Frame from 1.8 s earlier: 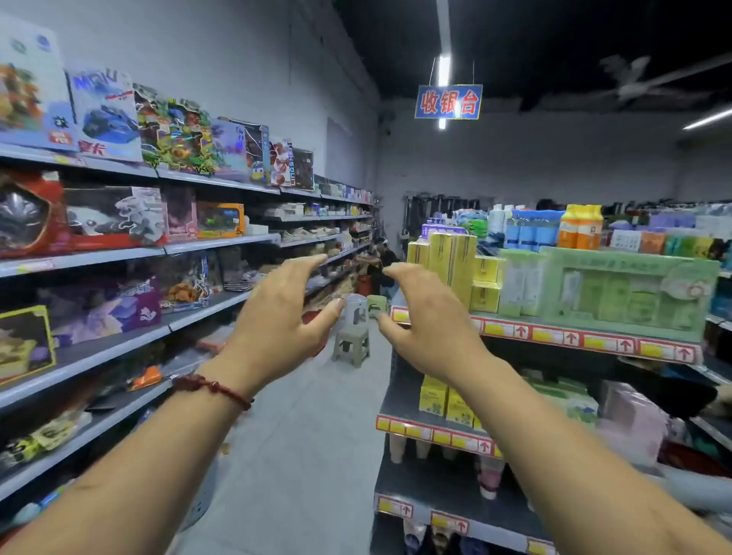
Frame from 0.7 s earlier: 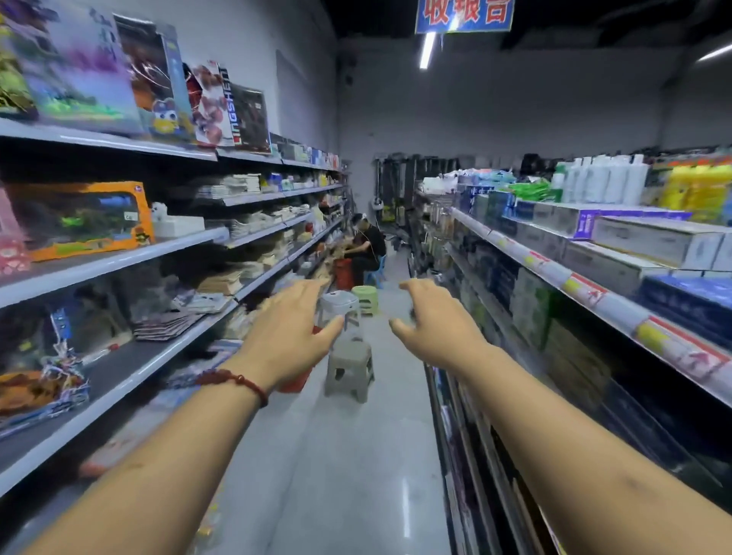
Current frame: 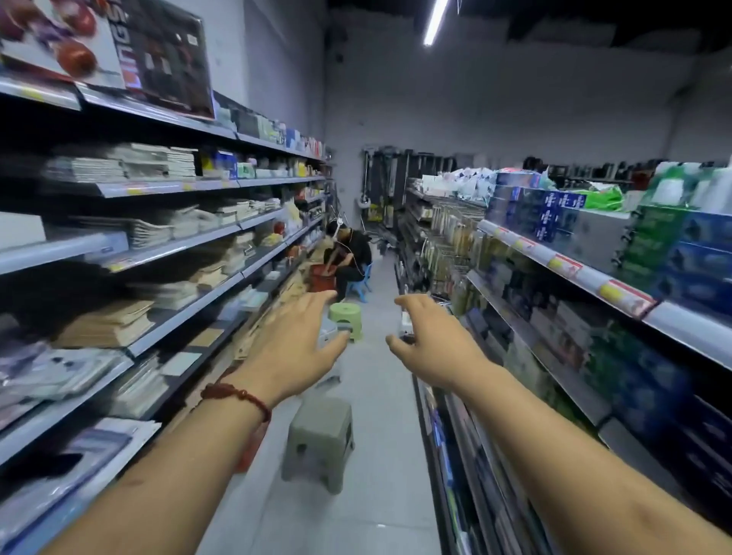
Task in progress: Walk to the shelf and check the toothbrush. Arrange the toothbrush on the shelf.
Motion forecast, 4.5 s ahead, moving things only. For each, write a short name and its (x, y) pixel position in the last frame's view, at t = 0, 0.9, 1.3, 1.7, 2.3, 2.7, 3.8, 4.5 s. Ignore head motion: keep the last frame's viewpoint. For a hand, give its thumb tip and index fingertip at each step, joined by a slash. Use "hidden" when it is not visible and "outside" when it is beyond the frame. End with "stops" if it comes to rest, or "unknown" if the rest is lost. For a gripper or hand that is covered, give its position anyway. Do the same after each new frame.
left hand: (349, 329)/(336, 289) (392, 234)/(387, 224) (378, 225)/(373, 218) (381, 220)/(378, 215) (382, 223)/(381, 221) (387, 230)/(392, 228) (402, 258)/(409, 258) (408, 273)/(414, 270)
right hand: (388, 334)/(397, 301) (403, 235)/(408, 226) (389, 228)/(392, 221) (387, 223)/(390, 218) (388, 226)/(393, 224) (395, 233)/(402, 234) (403, 257)/(408, 259) (409, 274)/(415, 273)

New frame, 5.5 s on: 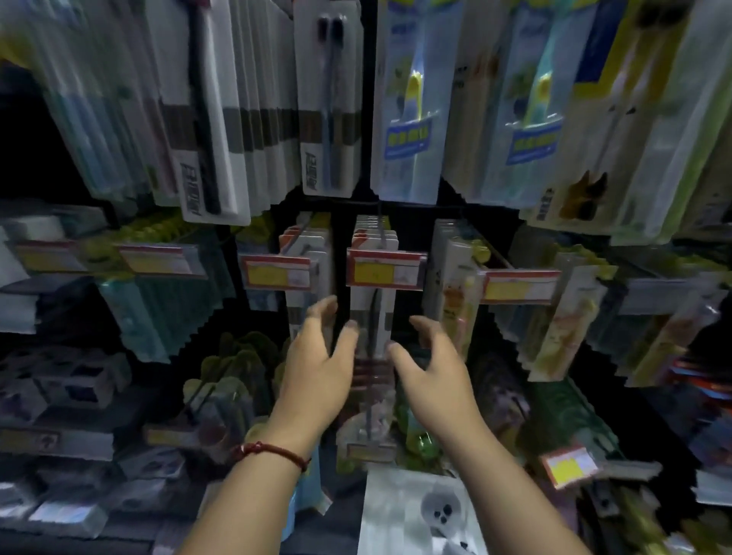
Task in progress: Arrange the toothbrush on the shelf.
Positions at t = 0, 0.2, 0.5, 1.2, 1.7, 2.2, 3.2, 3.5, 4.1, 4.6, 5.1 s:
white twin pack of black and white toothbrushes: (372, 303) (372, 303) (373, 304) (352, 305) (359, 362) (309, 391) (268, 313) (267, 313) (269, 316) (273, 319) (265, 338)
white twin pack of blue and grey toothbrushes: (309, 292) (309, 292) (309, 292) (309, 292) (309, 292) (309, 292) (305, 286) (303, 282) (302, 285) (293, 288) (294, 311)
left hand: (351, 319)/(334, 291) (352, 299)/(344, 282) (350, 287)/(350, 277) (347, 300)/(342, 295) (349, 344)/(346, 341) (339, 407)/(310, 372) (293, 317)/(289, 297) (299, 321)/(292, 299) (299, 321)/(299, 301) (295, 322)/(299, 305) (287, 335)/(289, 323)
right hand: (390, 338)/(410, 309) (392, 315)/(405, 298) (393, 287)/(407, 270) (359, 300)/(372, 283) (367, 347)/(361, 339) (316, 372)/(325, 359) (306, 290)/(326, 278) (302, 289)/(318, 280) (301, 287)/(320, 274) (295, 292)/(307, 273) (299, 312)/(302, 298)

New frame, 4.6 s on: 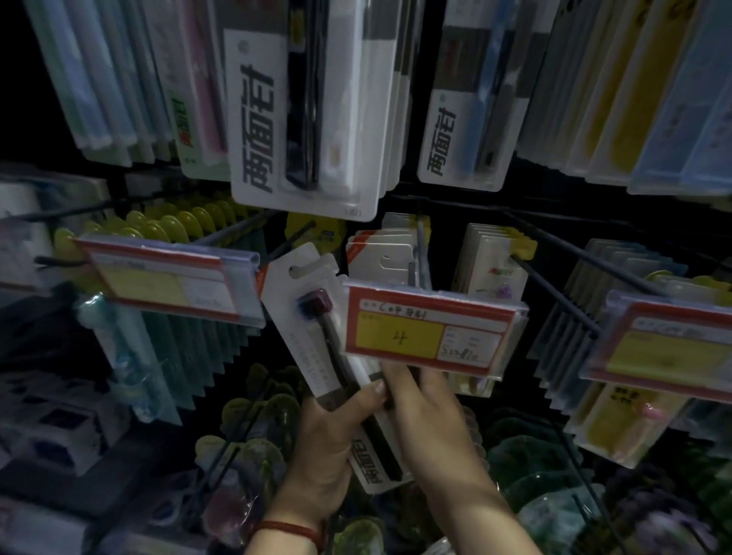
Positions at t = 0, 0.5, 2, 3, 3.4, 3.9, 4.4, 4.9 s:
white twin pack of black and white toothbrushes: (341, 372) (328, 464) hidden hidden hidden hidden hidden hidden
white twin pack of blue and grey toothbrushes: (387, 332) (384, 378) hidden hidden hidden hidden hidden hidden
left hand: (387, 390)/(381, 354) (374, 414)/(375, 390) unknown
right hand: (389, 339)/(401, 306) (386, 368)/(391, 345) outside unknown

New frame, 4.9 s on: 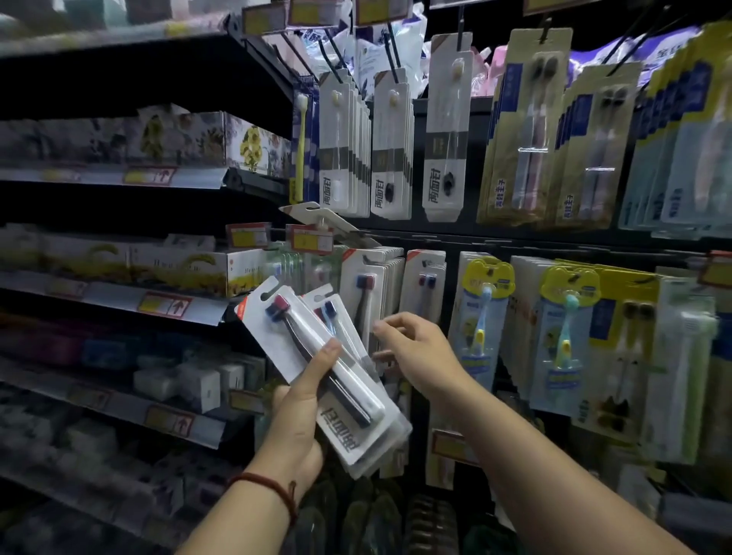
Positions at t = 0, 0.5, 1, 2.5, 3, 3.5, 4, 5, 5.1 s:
white twin pack of black and white toothbrushes: (317, 370) (351, 357) (430, 347) (455, 313) (455, 313) hidden hidden hidden hidden
white twin pack of black and white toothbrushes: hidden (322, 396) (336, 389) (332, 386) (424, 357) (417, 328) (424, 319) (453, 298) (453, 298)
white twin pack of blue and grey toothbrushes: hidden hidden hidden hidden (337, 388) (358, 362) (355, 359) (394, 343) (409, 343)
left hand: (347, 351)/(348, 355) (336, 334)/(329, 362) (338, 334)/(327, 354) (332, 327)/(291, 356) (328, 328)/(312, 346) (358, 315)/(345, 313) (352, 319)/(341, 315) (355, 314)/(334, 310) (353, 321)/(331, 309)
right hand: (373, 322)/(372, 332) (358, 360)/(365, 351) (431, 375)/(434, 363) (330, 397)/(348, 374) (427, 364)/(438, 366) (419, 357)/(434, 340) (423, 346)/(444, 341) (392, 351)/(400, 345) (406, 352)/(414, 346)

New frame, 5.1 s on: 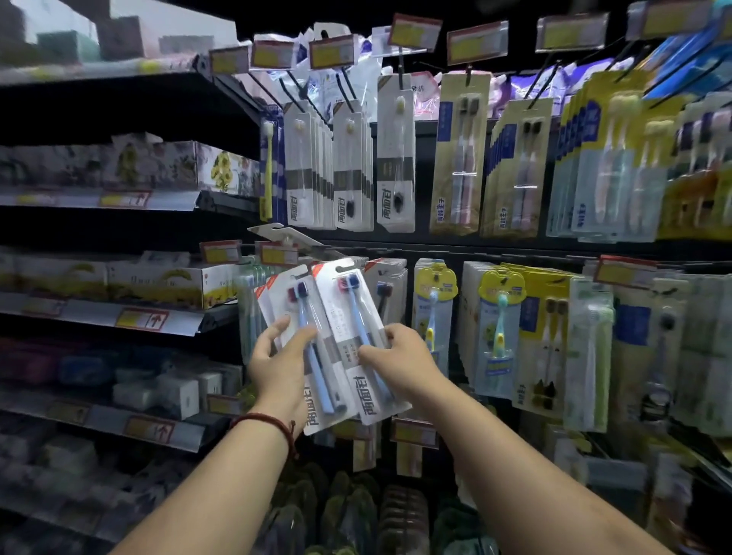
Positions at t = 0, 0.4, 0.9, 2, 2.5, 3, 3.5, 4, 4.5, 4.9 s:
white twin pack of blue and grey toothbrushes: (360, 341) (376, 340) (383, 330) (384, 313) hidden hidden hidden hidden hidden hidden
white twin pack of blue and grey toothbrushes: (309, 349) (322, 343) (324, 345) (349, 350) (370, 333) (381, 333) (386, 309) hidden hidden hidden
white twin pack of black and white toothbrushes: hidden hidden (299, 342) (299, 353) (305, 349) (321, 347) (349, 342) (369, 336) (377, 337) (370, 333)
left hand: (315, 324)/(296, 315) (336, 324)/(311, 313) (339, 328)/(311, 315) (287, 363)/(299, 345) (290, 355)/(302, 336) (305, 349)/(317, 335) (337, 334)/(325, 316) (360, 327)/(350, 309) (361, 345)/(356, 327) (362, 410)/(349, 362)
right hand: (360, 349)/(368, 344) (381, 354)/(388, 348) (385, 342)/(398, 337) (361, 366)/(357, 361) (380, 345)/(378, 345) (390, 352)/(394, 352) (365, 340)/(363, 336) (389, 334)/(384, 328) (394, 342)/(400, 335) (389, 401)/(395, 359)

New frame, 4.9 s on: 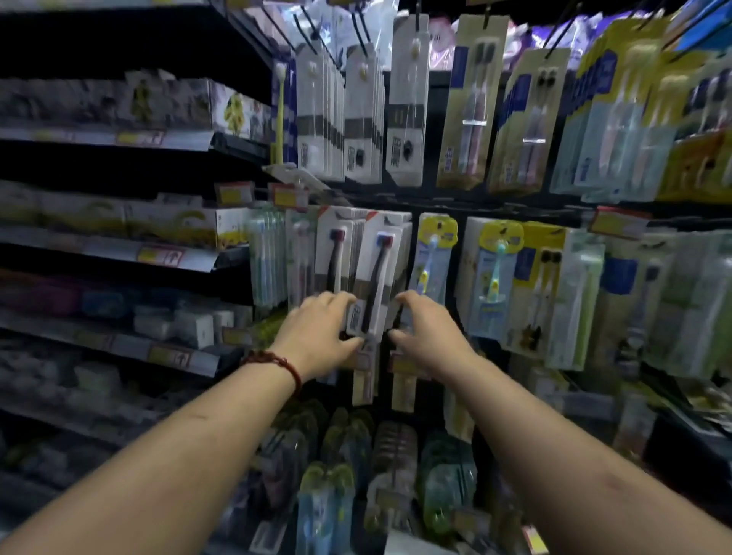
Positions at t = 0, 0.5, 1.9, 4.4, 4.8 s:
yellow cartoon children's toothbrush pack: hidden hidden (462, 390) (473, 406) (476, 412)
left hand: (365, 333)/(354, 293) (380, 415)/(365, 366) (381, 394)/(375, 382) (465, 420)/(456, 413) (475, 424)/(466, 421)
right hand: (389, 327)/(396, 293) (402, 423)/(415, 368) (409, 393)/(418, 379) (463, 433)/(479, 417) (469, 441)/(470, 425)

